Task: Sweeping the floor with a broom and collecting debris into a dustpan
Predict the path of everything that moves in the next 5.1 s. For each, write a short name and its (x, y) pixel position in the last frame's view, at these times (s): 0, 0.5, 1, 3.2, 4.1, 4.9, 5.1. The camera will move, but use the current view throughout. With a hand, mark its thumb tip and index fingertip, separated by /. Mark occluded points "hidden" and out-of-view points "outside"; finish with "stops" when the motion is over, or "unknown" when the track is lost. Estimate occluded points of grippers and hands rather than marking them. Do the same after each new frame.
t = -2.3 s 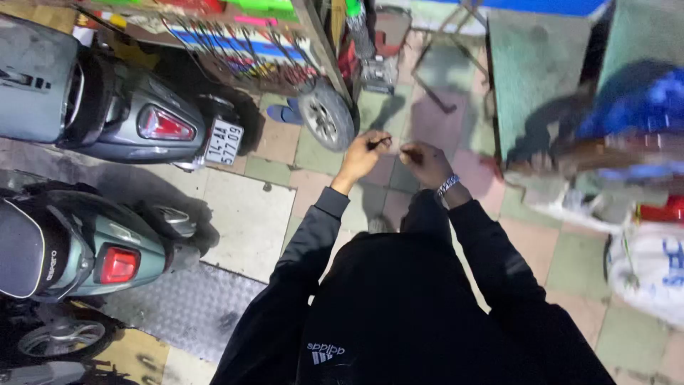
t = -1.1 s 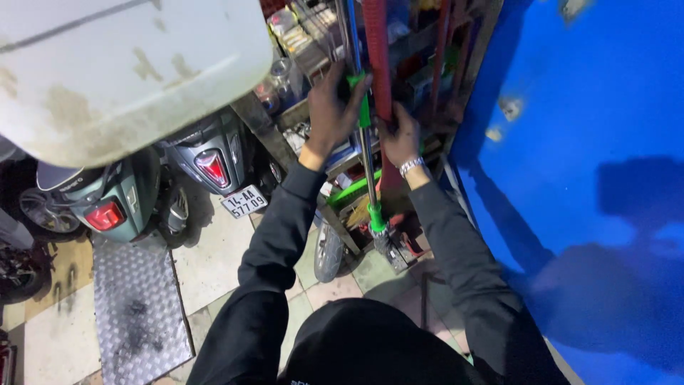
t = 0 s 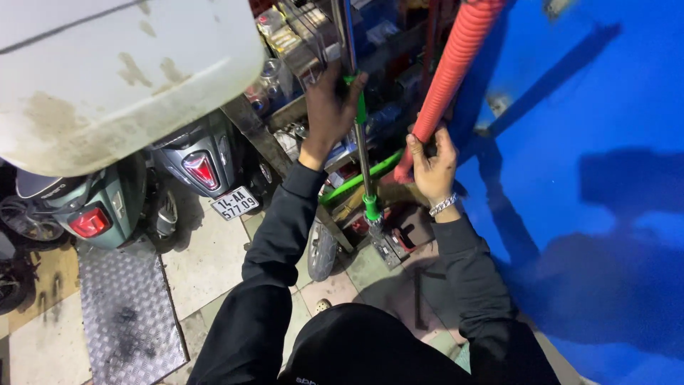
red-handled straw broom: (436, 107) (467, 147) (511, 328) outside (415, 330) (382, 313) (373, 308)
bent metal motorcycle stand: (425, 287) (425, 287) hidden hidden (372, 291) (364, 283) (368, 284)
left hand: (364, 74)/(351, 69) (363, 71)/(336, 47) (424, 298)/(426, 308) (442, 328)/(431, 324) (327, 308)/(318, 310) (319, 294)/(307, 290) (326, 296)/(316, 293)
right hand: (412, 135)/(420, 124) (459, 150)/(469, 141) outside outside (395, 345)/(392, 342) (371, 306)/(376, 310) (351, 303)/(363, 307)

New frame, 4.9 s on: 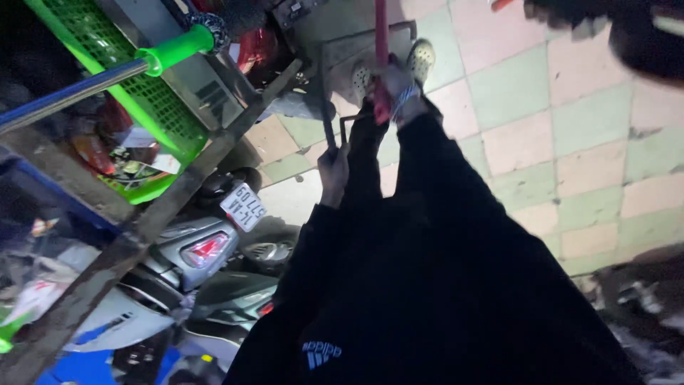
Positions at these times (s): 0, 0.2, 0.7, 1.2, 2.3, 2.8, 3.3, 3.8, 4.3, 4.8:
red-handled straw broom: (382, 48) (372, 64) (454, 95) (484, 148) (450, 115) (494, 152) (541, 153) (659, 102) (605, 193) (349, 179)
bent metal motorcycle stand: (333, 80) (333, 73) (334, 70) (335, 36) outside outside stops
left hand: (346, 144)/(339, 162) (348, 138)/(343, 152) (340, 130)/(335, 142) (349, 75)/(338, 76) outside outside (433, 46)/(435, 47) (523, 87)/(525, 87) (585, 109)/(583, 111) (502, 143)/(500, 140)
right hand: (370, 67)/(377, 57) (362, 102)/(369, 78) (454, 132)/(451, 133) (447, 217)/(462, 204) (410, 174)/(420, 165) (446, 188)/(461, 183) (508, 160)/(516, 160) (607, 130)/(608, 121) (566, 194)/(564, 198) (346, 144)/(331, 153)

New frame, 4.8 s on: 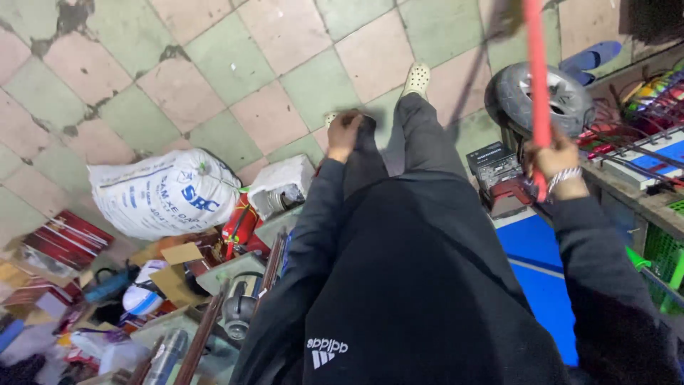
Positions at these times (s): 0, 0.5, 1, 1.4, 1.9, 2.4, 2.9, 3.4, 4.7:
red-handled straw broom: (537, 70) (489, 34) (542, 31) (625, 71) (677, 57) outside outside outside outside
left hand: (360, 115)/(359, 113) (402, 118)/(400, 118) (424, 71)/(424, 70) (450, 70)/(449, 70) (513, 73)/(505, 71) (498, 41)/(495, 41) outside outside outside
right hand: (525, 143)/(543, 121) (497, 69)/(488, 76) (528, 139)/(549, 108) (587, 110)/(600, 98) (643, 110)/(658, 93) (519, 70)/(522, 35) outside outside outside

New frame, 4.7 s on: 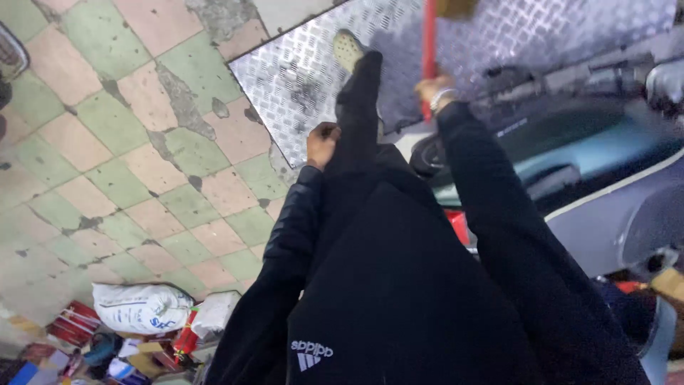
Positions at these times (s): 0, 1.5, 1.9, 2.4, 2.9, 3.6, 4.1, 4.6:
red-handled straw broom: (431, 37) outside outside outside outside outside outside (120, 6)
left hand: (338, 132)/(338, 130) outside outside outside (262, 16)/(265, 18) (249, 20)/(254, 22) (220, 46)/(224, 47) (203, 37)/(206, 36)
right hand: (417, 89)/(421, 80) outside outside outside outside outside outside (146, 12)/(141, 13)

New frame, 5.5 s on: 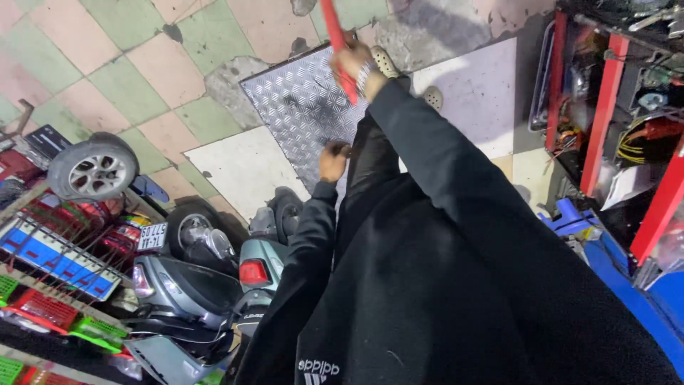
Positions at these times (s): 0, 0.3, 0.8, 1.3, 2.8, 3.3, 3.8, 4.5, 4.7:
red-handled straw broom: (333, 27) (355, 15) outside outside outside outside outside outside outside
left hand: (348, 146)/(349, 143) (328, 134)/(331, 131) (354, 90)/(355, 89) (402, 11)/(399, 10) outside outside outside outside outside
right hand: (334, 60)/(335, 34) (366, 65)/(366, 20) (498, 8)/outside (557, 51)/(575, 26) outside outside outside outside outside

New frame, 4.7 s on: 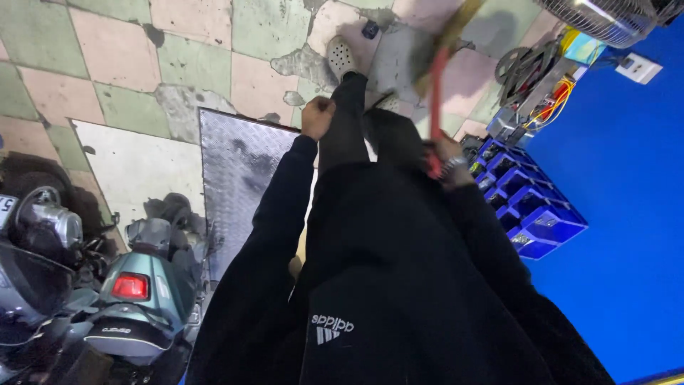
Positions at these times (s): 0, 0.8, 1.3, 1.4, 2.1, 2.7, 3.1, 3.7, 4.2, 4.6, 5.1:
red-handled straw broom: (437, 80) (434, 2) outside outside (378, 163) (359, 129) (334, 127) (266, 89) (219, 46) (166, 142) (128, 218)
left hand: (334, 103)/(332, 102) (337, 109)/(338, 105) (372, 134)/(372, 133) (374, 141)/(375, 137) (404, 179)/(404, 174) (402, 184)/(401, 178) (366, 181)/(368, 178) (326, 153)/(326, 149) (291, 168)/(291, 164) (225, 205)/(229, 200) (181, 224)/(184, 220)
right hand: (427, 137)/(436, 132) (446, 96)/(452, 59) outside outside (423, 144)/(416, 137) (395, 141)/(370, 112) (362, 107)/(349, 95) (306, 105)/(292, 69) (262, 61)/(261, 45) (215, 164)/(214, 138) (146, 214)/(146, 202)

